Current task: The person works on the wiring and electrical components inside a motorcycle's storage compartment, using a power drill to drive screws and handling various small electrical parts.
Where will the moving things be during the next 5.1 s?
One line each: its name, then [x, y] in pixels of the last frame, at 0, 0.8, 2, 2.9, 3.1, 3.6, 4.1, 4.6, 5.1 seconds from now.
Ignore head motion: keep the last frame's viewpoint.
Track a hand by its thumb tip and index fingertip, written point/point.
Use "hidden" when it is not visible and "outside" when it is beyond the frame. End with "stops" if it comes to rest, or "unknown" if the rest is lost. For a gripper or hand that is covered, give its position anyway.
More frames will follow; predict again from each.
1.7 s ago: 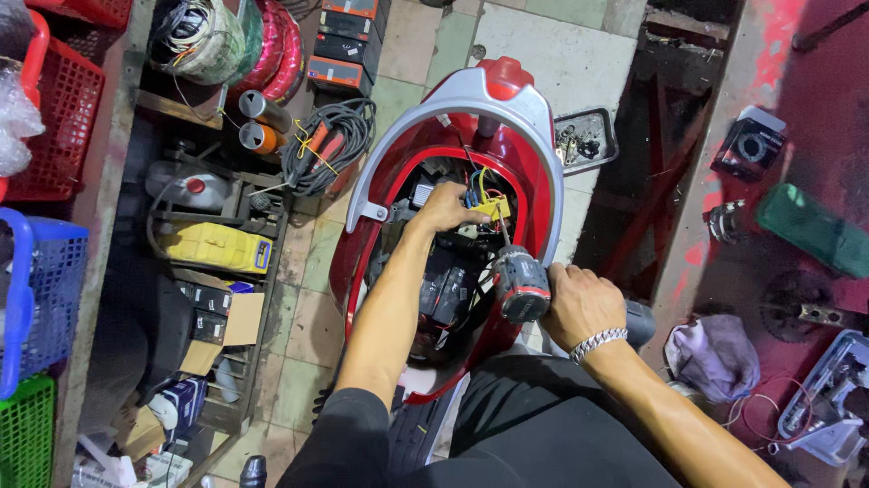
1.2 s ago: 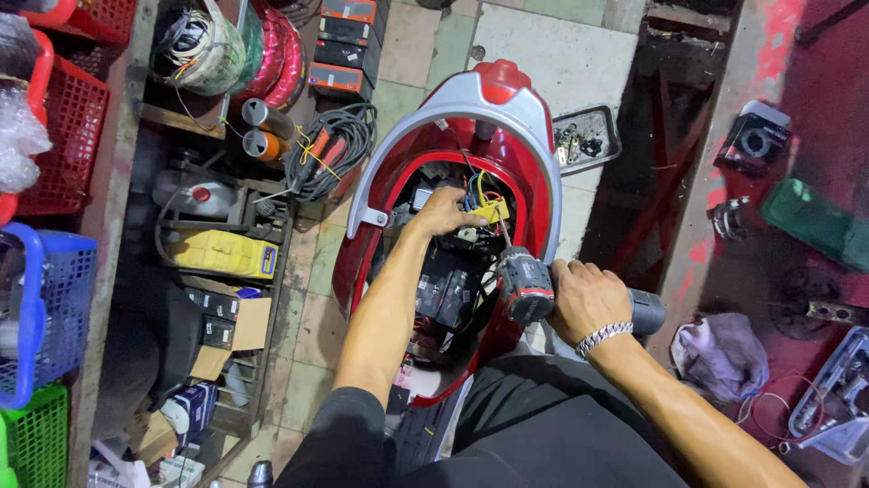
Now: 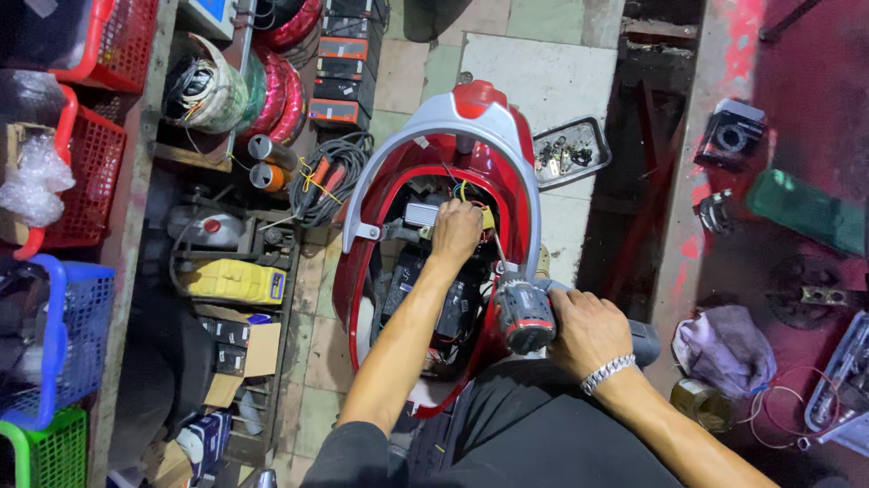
grey and red cordless drill: [527, 314] [571, 283] [540, 281] [572, 270] [597, 276] [622, 279] [653, 240] [727, 185] [784, 135]
yellow wiring terminal block: [485, 218] [482, 221] [452, 217] [449, 216] [446, 217] [445, 209] [424, 235] hidden hidden
left hand: [481, 216]/[478, 217] [490, 233]/[480, 206] [486, 285]/[490, 287] [437, 209]/[433, 203] [432, 220]/[430, 215] [434, 209]/[420, 204] [549, 209]/[554, 211] [552, 151]/[552, 157] [575, 154]/[576, 163]
right hand: [554, 328]/[552, 294] [555, 306]/[559, 288] [513, 310]/[524, 292] [527, 294]/[539, 278] [550, 299]/[560, 288] [576, 298]/[583, 289] [628, 259]/[642, 255] [722, 197]/[752, 187] [759, 142]/[788, 146]

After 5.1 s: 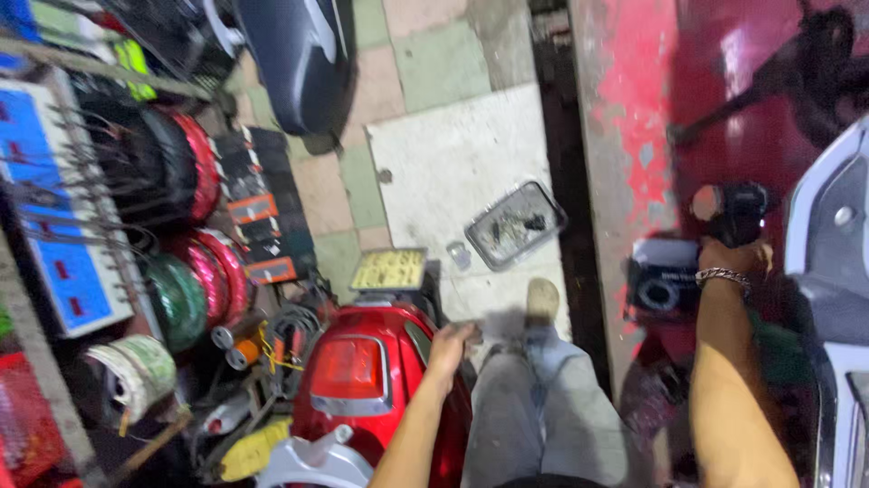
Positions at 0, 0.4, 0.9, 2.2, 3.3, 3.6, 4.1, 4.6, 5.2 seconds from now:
left hand: [469, 327]/[478, 327] [361, 266]/[369, 260] [356, 14]/[367, 18] outside unknown
right hand: [701, 230]/[745, 221] [583, 255]/[631, 238] [413, 48]/[437, 15] outside outside outside outside outside outside

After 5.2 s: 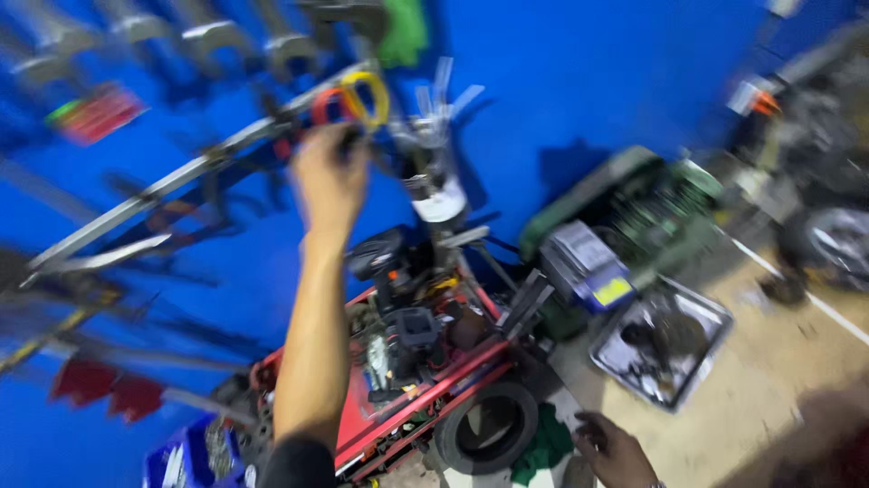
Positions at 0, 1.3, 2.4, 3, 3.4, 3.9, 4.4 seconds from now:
thin black zip tie: [379, 152] [638, 238] outside outside outside outside outside
thin black zip tie: hidden [596, 253] outside hidden hidden hidden hidden
left hand: [361, 139]/[353, 126] [573, 244]/[579, 244] outside unknown
right hand: [572, 436]/[577, 417] [621, 246]/[615, 245] outside outside outside outside outside

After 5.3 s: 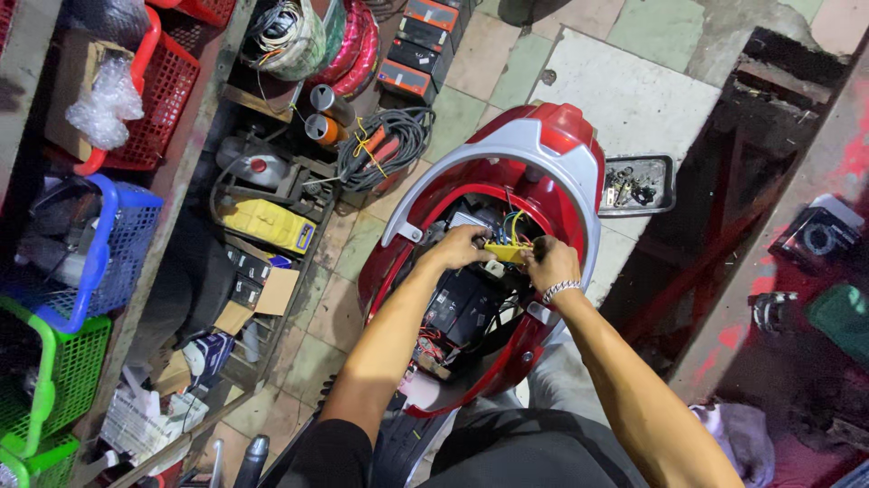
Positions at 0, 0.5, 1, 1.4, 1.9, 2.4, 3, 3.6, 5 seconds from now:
thin black zip tie: [523, 245] [518, 290] [521, 285] [512, 273] hidden hidden hidden hidden hidden
left hand: [493, 259]/[489, 236] [492, 250]/[490, 233] [489, 247]/[486, 224] [493, 247]/[508, 228] [493, 249]/[518, 236] [495, 256]/[516, 238] [501, 246]/[507, 233] [499, 251]/[499, 238] [494, 253]/[486, 241]
right hand: [522, 250]/[534, 245] [534, 286]/[532, 296] [520, 302]/[524, 298] [514, 279]/[519, 273] [505, 269]/[512, 252] [507, 259]/[506, 264] [501, 262]/[500, 265] [495, 264]/[491, 258] [497, 266]/[481, 266]

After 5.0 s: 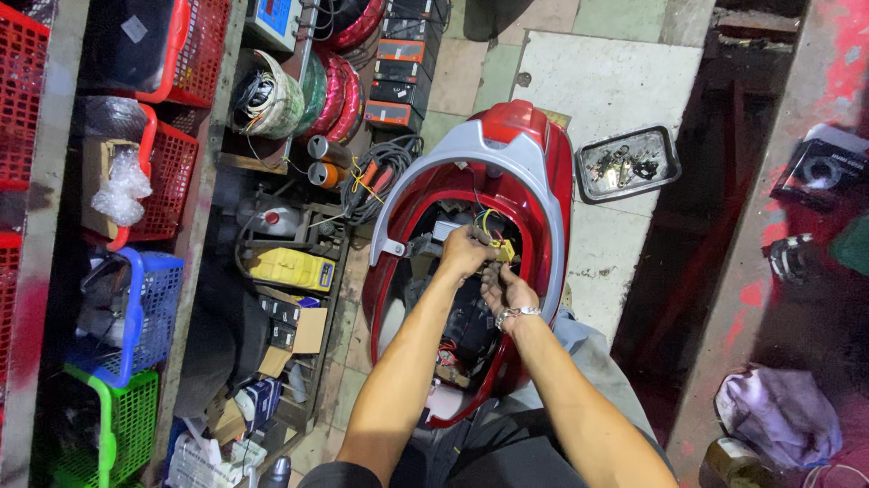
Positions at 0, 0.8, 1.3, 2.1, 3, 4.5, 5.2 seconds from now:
yellow wiring terminal block: [501, 251] [498, 245] [498, 247] [490, 245] [481, 245] [508, 259] [509, 243]
left hand: [496, 253]/[485, 244] [499, 245]/[481, 244] [498, 247]/[481, 247] [494, 251]/[493, 258] [486, 251]/[491, 252] [485, 268]/[484, 249] [488, 251]/[484, 227]
right hand: [506, 265]/[491, 269] [507, 258]/[495, 261] [506, 260]/[495, 261] [500, 255]/[505, 255] [506, 259]/[510, 242] [517, 297]/[518, 262] [571, 305]/[579, 278]

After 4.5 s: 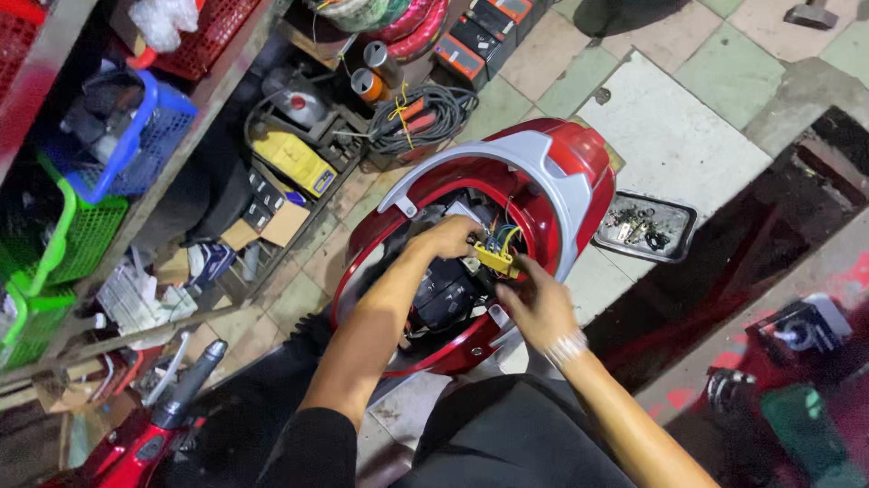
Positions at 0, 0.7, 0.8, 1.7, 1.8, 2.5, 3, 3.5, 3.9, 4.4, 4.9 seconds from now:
yellow wiring terminal block: [496, 260] [503, 248] [509, 249] [518, 243] [519, 244] [534, 244] [543, 242] [547, 237] [539, 245] [514, 252] [510, 248]
thin black zip tie: hidden hidden [543, 269] [510, 219] [513, 217] hidden hidden hidden hidden hidden hidden
left hand: [473, 257]/[481, 240] [483, 244]/[489, 223] [485, 246]/[490, 227] [503, 244]/[511, 225] [505, 243]/[513, 224] [514, 239]/[522, 219] [522, 238]/[524, 218] [527, 233]/[524, 216] [517, 239]/[517, 221] [479, 278]/[476, 273] [524, 273]/[497, 254]
right hand: [505, 294]/[520, 266] [622, 315]/[641, 297] [571, 267]/[580, 261] [523, 236]/[525, 232] [526, 239]/[535, 233] [524, 209]/[524, 204] [529, 216]/[526, 205] [535, 209]/[540, 195] [521, 225]/[529, 202] [500, 254]/[509, 232] [506, 246]/[515, 225]

